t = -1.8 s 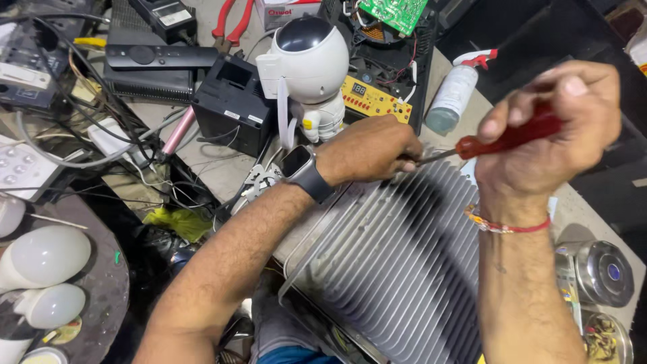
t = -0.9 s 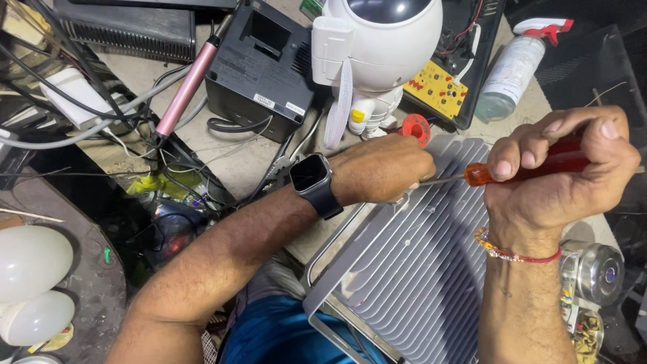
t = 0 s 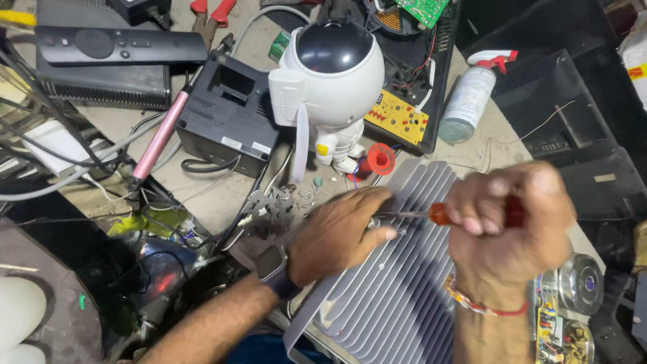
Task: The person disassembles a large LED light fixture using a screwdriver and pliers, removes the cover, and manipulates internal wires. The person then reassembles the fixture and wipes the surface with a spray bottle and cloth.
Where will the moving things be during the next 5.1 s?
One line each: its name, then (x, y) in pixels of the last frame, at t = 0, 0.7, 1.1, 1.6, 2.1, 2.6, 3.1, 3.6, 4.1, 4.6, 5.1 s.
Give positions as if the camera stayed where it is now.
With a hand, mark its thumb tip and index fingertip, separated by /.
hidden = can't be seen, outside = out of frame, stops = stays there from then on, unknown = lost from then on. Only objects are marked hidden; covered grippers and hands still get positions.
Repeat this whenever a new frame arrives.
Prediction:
red-handled screwdriver: (445, 213) (495, 171) (488, 175) (474, 163) (487, 153) (485, 162) (489, 163) (497, 162) (445, 165) hidden hidden
left hand: (390, 235)/(381, 202) (367, 302)/(368, 253) (364, 304)/(366, 254) (380, 251)/(380, 226) (477, 185)/(465, 131) (475, 176)/(478, 142) (478, 159)/(476, 154) (490, 172)/(495, 139) (522, 198)/(513, 146) (522, 207)/(517, 181) (516, 222)/(513, 187)
right hand: (561, 185)/(511, 203) (621, 143)/(557, 169) (599, 152)/(546, 174) (522, 147)/(530, 122) (484, 160)/(544, 121) (509, 163)/(545, 125) (515, 158)/(539, 128) (515, 159)/(549, 150) (520, 90)/(506, 70) (541, 105)/(493, 111) (527, 110)/(484, 110)

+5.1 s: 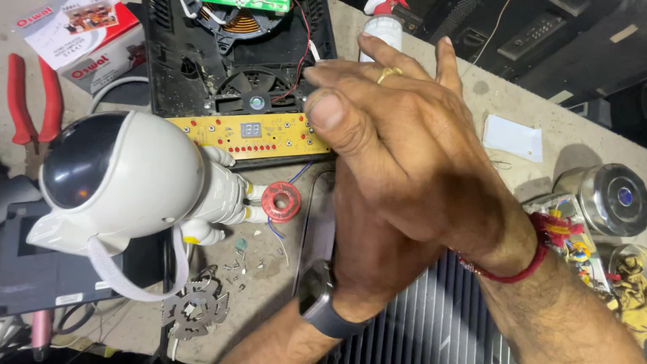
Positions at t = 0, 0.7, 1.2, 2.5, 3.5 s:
red-handled screwdriver: hidden hidden hidden (528, 158) (490, 166)
left hand: (450, 211)/(427, 170) (387, 148)/(367, 107) (365, 161)/(341, 112) (364, 198)/(357, 164) (377, 194)/(369, 161)
right hand: (327, 117)/(323, 110) (299, 212)/(280, 129) (297, 139)/(286, 81) (566, 115)/(548, 140) (546, 144)/(513, 143)

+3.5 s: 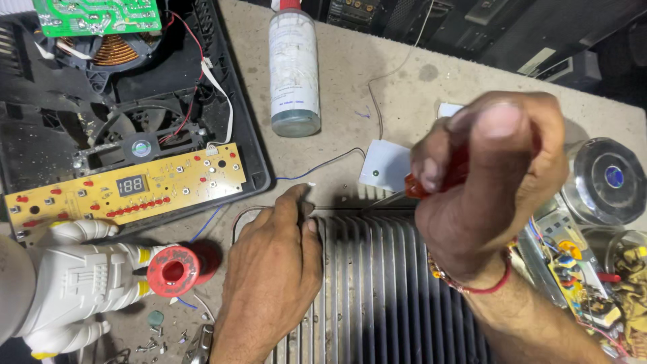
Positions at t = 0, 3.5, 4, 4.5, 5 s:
red-handled screwdriver: (430, 182) hidden hidden outside outside
grey finned LED floodlight with bracket: (364, 318) (364, 318) (364, 318) (364, 318) (366, 338)
left hand: (310, 229)/(299, 188) (531, 185)/(520, 157) (376, 192)/(371, 174) outside outside

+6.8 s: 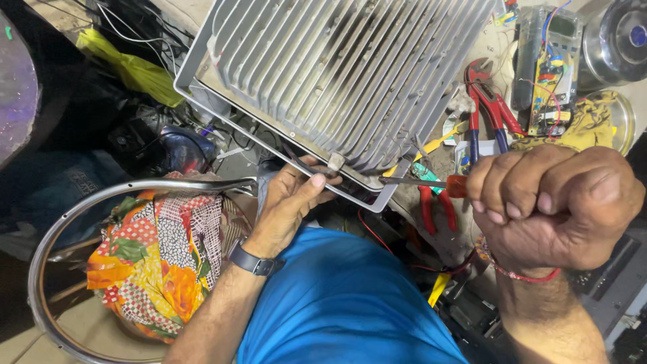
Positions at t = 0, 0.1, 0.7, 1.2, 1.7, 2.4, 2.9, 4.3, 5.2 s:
red-handled screwdriver: (458, 187) (455, 189) hidden hidden (359, 144) (278, 130) hidden hidden hidden
grey finned LED floodlight with bracket: (339, 56) (339, 54) (344, 37) (340, 33) (313, 36) (324, 36) (324, 23) (346, 24) (346, 24)
left hand: (319, 179)/(321, 156) (317, 176)/(320, 159) (318, 164)/(329, 155) (319, 152)/(319, 151) (260, 152)/(261, 129) (262, 133)/(284, 123) (257, 126)/(285, 127) (326, 105)/(311, 52) (222, 126)/(203, 91)
right hand: (606, 186)/(549, 216) (590, 187)/(541, 216) (459, 132)/(432, 157) (493, 117)/(442, 121) (530, 80)/(470, 118) (409, 57)/(385, 88) (195, 119)/(188, 148) (229, 102)/(215, 39) (206, 170)/(174, 113)

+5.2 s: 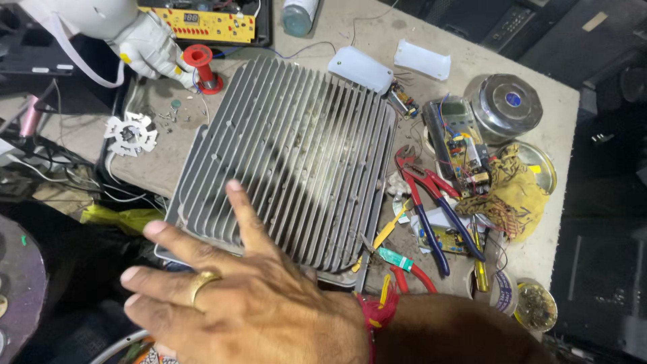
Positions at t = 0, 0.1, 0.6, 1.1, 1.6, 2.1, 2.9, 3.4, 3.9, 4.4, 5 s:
red-handled screwdriver: hidden hidden hidden hidden (244, 292) (494, 182) (490, 206) stops
grey finned LED floodlight with bracket: (293, 167) (293, 167) (293, 167) (293, 167) (293, 167) (287, 168) (286, 169) (307, 183) (291, 177) stops
thin metal tie wire: (364, 243) (364, 243) (364, 243) (364, 243) (364, 243) (364, 243) hidden hidden (373, 168) (384, 187) (387, 191)
left hand: (203, 280)/(181, 260) (203, 285)/(181, 267) (192, 279)/(171, 268) (165, 277)/(161, 265) (273, 287)/(274, 240) (274, 295)/(266, 270) (309, 275)/(273, 288) (342, 207)/(302, 198) (308, 298)/(276, 290) (326, 345)/(292, 280) (375, 200)/(392, 161)
right hand: (179, 356)/(148, 315) (181, 359)/(152, 328) (166, 358)/(142, 314) (174, 324)/(177, 287) (250, 291)/(223, 251) (465, 215)/(474, 207) (402, 253)/(406, 228) (354, 312)/(351, 281) (379, 181)/(377, 172) (382, 208)/(390, 173) (407, 189)/(402, 183)

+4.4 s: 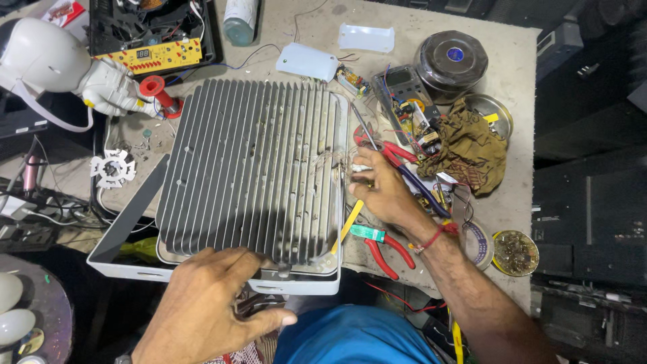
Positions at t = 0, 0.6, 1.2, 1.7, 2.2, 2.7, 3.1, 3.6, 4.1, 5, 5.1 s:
thin metal tie wire: (342, 167) (345, 169) (346, 179) (346, 188) (372, 204) (361, 187) (356, 178) (364, 182) (355, 183) (347, 182) (345, 176)
left hand: (295, 318)/(260, 266) (332, 180)/(339, 140) (379, 168)/(384, 164) (337, 191)/(347, 182) (385, 183)/(392, 177) (393, 179)/(397, 170) (338, 168)/(344, 150) (365, 191)/(351, 188) (361, 167)/(348, 179) (349, 173)/(329, 178) (348, 171)/(327, 178)
right hand: (351, 187)/(354, 152) (371, 165)/(366, 160) (358, 187)/(368, 182) (368, 190)/(370, 186) (376, 219)/(378, 212) (356, 205)/(362, 188) (357, 195)/(362, 190) (358, 198)/(358, 193) (375, 190)/(365, 193) (354, 197)/(349, 198) (353, 193)/(346, 197)

